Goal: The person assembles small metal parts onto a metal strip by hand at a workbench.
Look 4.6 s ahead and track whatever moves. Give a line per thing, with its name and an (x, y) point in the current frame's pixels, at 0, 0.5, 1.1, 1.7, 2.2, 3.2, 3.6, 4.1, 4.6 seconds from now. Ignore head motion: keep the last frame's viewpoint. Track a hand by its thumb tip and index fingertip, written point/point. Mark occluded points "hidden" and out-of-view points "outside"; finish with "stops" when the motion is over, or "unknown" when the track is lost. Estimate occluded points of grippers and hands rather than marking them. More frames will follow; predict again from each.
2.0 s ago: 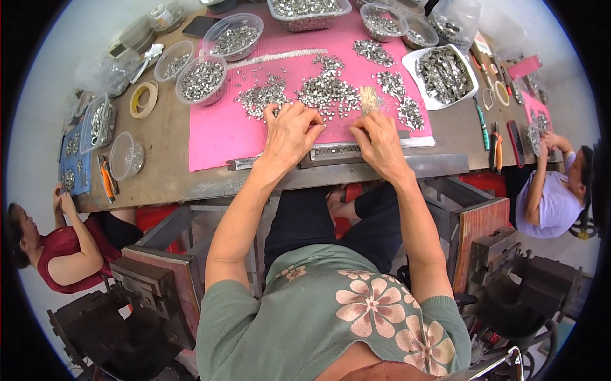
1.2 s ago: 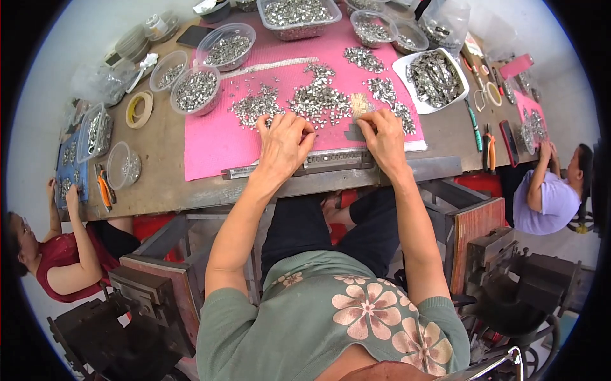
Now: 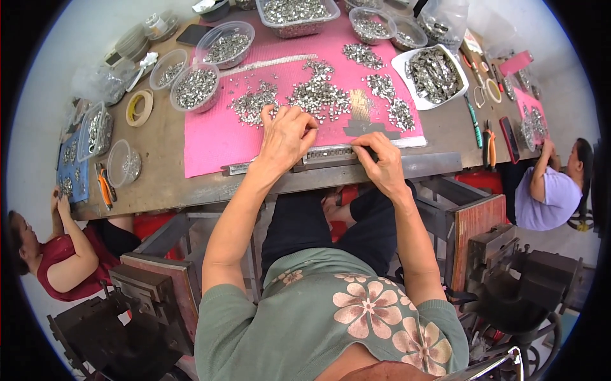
long narrow metal strip: (251, 168) (251, 168) (251, 168) (251, 168) (251, 168) (251, 168) (251, 168) (251, 168) (270, 164)
dark slotted metal jig: (330, 156) (330, 156) (330, 156) (330, 156) (330, 156) (330, 156) (330, 156) (330, 156) (348, 160)
left hand: (312, 130)/(310, 127) (314, 129)/(312, 125) (340, 153)/(339, 148) (332, 142)/(336, 138) (326, 131)/(329, 127) (326, 157)/(322, 149) (337, 152)/(328, 141) (354, 149)/(342, 132) (255, 174)/(241, 155)
right hand: (355, 148)/(356, 143) (335, 120)/(340, 116) (354, 147)/(354, 143) (358, 144)/(358, 140) (350, 124)/(350, 119) (341, 116)/(343, 114) (359, 148)/(362, 147) (363, 145)/(365, 139) (373, 144)/(376, 131)

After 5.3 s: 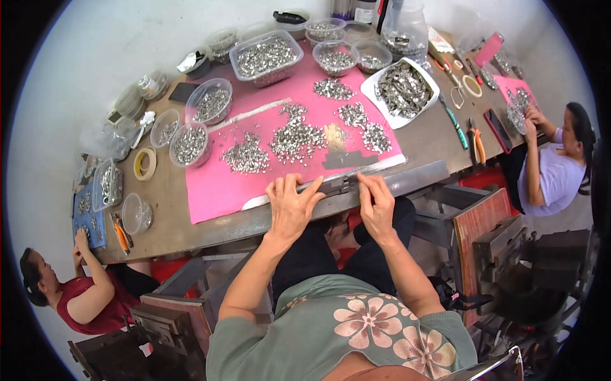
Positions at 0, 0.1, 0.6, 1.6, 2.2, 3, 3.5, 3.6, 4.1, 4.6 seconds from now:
dark slotted metal jig: (332, 188) (332, 187) (325, 188) (308, 194) stops
left hand: (321, 195)/(320, 175) (321, 196)/(321, 177) (322, 200)/(320, 184) (280, 115)/(277, 113) (286, 113)/(282, 112) (310, 172)/(311, 169) (309, 173)/(307, 170) (311, 174)/(308, 171) (324, 186)/(323, 182) (326, 189)/(326, 184)
right hand: (359, 188)/(358, 175) (356, 191)/(354, 179) (363, 134)/(361, 129) (358, 156)/(360, 154) (343, 188)/(345, 184) (333, 165)/(334, 159) (335, 168)/(339, 167) (339, 177)/(341, 174) (338, 187)/(340, 183) (343, 187)/(341, 182)

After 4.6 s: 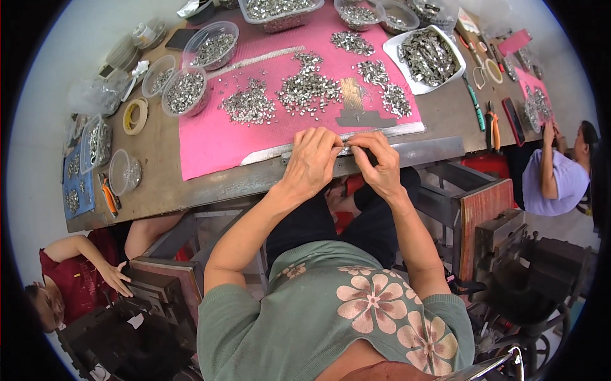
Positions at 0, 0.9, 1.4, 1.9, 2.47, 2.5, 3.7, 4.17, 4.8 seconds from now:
left hand: (336, 149)/(337, 144) (299, 72)/(299, 68) (291, 60)/(287, 59) (326, 125)/(327, 122) (325, 129)/(324, 126) (324, 132)/(323, 129) (332, 149)/(331, 144) (334, 155)/(334, 148) (350, 116)/(352, 113)
right hand: (354, 148)/(353, 143) (345, 157)/(348, 147) unknown

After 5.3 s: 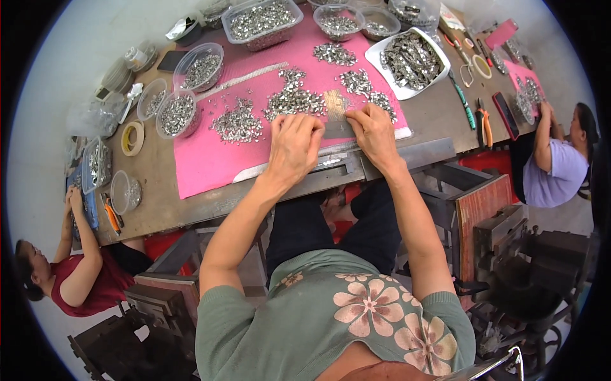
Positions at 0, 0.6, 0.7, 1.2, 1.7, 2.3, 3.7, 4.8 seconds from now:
long narrow metal strip: (323, 162) (323, 162) (323, 162) (323, 162) (323, 162) (323, 162) (304, 168) (277, 174)
dark slotted metal jig: (325, 167) (325, 167) (325, 167) (325, 167) (325, 167) (325, 167) (312, 169) (294, 173)
left hand: (320, 133)/(319, 130) (320, 161)/(319, 158) (320, 161)/(319, 158) (323, 166)/(323, 161) (324, 165)/(323, 159) (323, 170)/(322, 149) (326, 169)/(321, 145) (240, 115)/(241, 103)
right hand: (350, 119)/(349, 113) (350, 117)/(354, 115) (350, 119)/(354, 118) (345, 129)/(349, 127) (351, 126)/(352, 125) (342, 116)/(340, 112) (336, 159)/(336, 155) (278, 104)/(273, 100)

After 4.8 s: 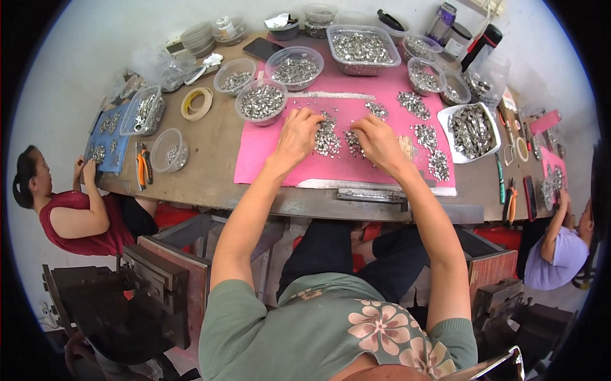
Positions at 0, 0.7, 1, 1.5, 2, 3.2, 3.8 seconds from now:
left hand: (315, 127)/(321, 118) (353, 164)/(355, 161) (343, 164)/(347, 159) (329, 173)/(330, 167) (346, 189)/(347, 186) (351, 195)/(351, 188) (350, 198)/(352, 192)
right hand: (357, 132)/(354, 127) (367, 162)/(369, 160) (369, 173)/(371, 171) (369, 175)/(371, 173) (362, 194)/(364, 191) (367, 172)/(369, 168) (371, 187)/(373, 184)

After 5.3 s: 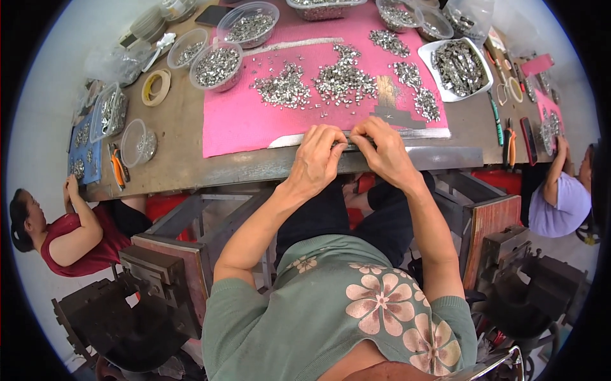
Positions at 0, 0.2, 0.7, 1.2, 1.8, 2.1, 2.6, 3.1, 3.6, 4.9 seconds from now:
left hand: (340, 144)/(340, 139) (341, 145)/(341, 139) (325, 130)/(327, 122) (315, 114)/(312, 110) (315, 128)/(320, 122) (334, 137)/(335, 132) (349, 146)/(350, 141) (350, 149)/(352, 142) (303, 97)/(301, 91) (323, 116)/(323, 112)
right hand: (355, 137)/(358, 134) (356, 141)/(358, 137) (357, 148)/(357, 142) (354, 140)/(352, 134) (345, 123)/(348, 120) (346, 124)/(345, 119) (363, 132)/(364, 128) (363, 147)/(366, 142) (340, 126)/(340, 121) (369, 142)/(371, 139)

